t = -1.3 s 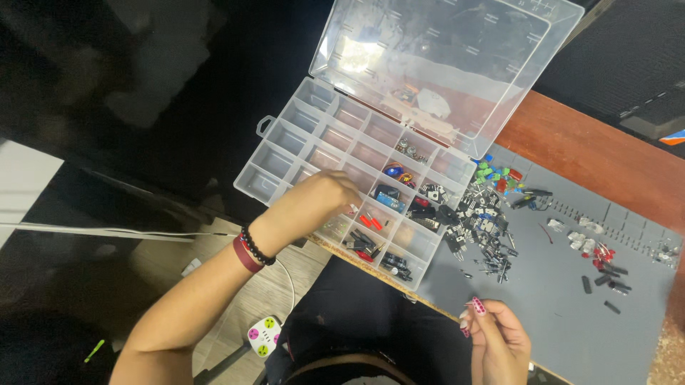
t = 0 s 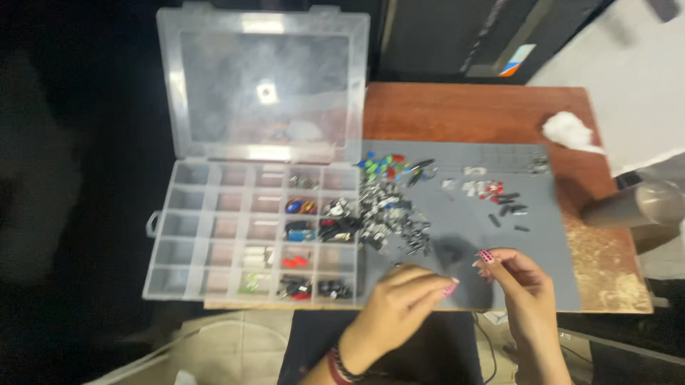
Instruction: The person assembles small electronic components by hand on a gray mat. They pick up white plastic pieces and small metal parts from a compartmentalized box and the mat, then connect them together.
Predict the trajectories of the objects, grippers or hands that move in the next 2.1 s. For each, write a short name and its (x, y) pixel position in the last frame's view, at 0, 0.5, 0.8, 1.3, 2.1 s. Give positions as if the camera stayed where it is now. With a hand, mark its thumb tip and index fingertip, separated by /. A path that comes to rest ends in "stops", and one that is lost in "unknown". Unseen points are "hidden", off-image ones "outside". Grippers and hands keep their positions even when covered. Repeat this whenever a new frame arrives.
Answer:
small white plastic connector: (449, 185) (449, 186) (446, 185) (459, 190) (433, 234)
tiny white and metal component: (455, 281) (447, 251) (444, 250) (444, 249) (428, 230)
left hand: (446, 291)/(453, 282) (440, 257)/(445, 255) (437, 256)/(442, 253) (435, 254)/(443, 243) (430, 260)/(430, 233)
right hand: (488, 261)/(485, 258) (457, 190)/(457, 174) (451, 193)/(447, 184) (460, 201)/(472, 181) (437, 243)/(432, 248)

